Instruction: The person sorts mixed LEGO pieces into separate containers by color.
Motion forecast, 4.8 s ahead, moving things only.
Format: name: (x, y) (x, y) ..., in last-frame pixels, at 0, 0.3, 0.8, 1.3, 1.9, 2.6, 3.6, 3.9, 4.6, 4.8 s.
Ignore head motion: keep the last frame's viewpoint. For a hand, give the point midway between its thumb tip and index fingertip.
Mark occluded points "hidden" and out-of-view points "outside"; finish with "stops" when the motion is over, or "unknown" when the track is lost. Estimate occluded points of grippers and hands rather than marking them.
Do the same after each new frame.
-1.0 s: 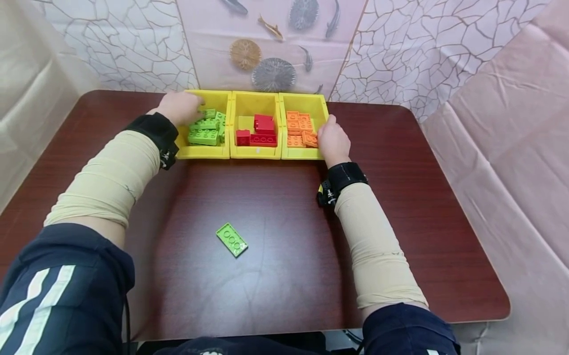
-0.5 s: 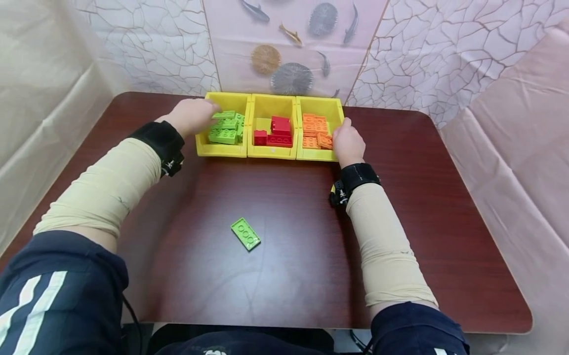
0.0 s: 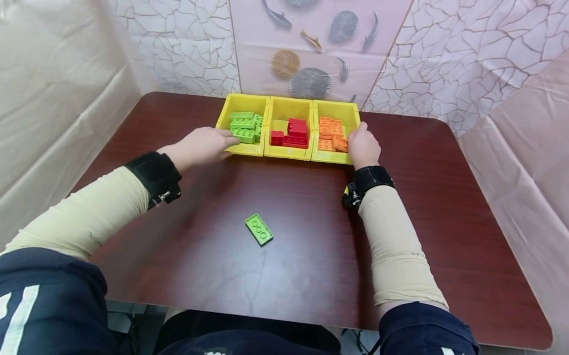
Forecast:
flat lime green LEGO plate: (259, 229) (259, 229) (259, 229) (259, 229) (261, 235) (262, 239) (249, 170) (250, 142) (248, 112) (247, 111)
left hand: (241, 150) (239, 167) (258, 200) (266, 221) (268, 227) (268, 237) (257, 174) (258, 146) (255, 116) (256, 115)

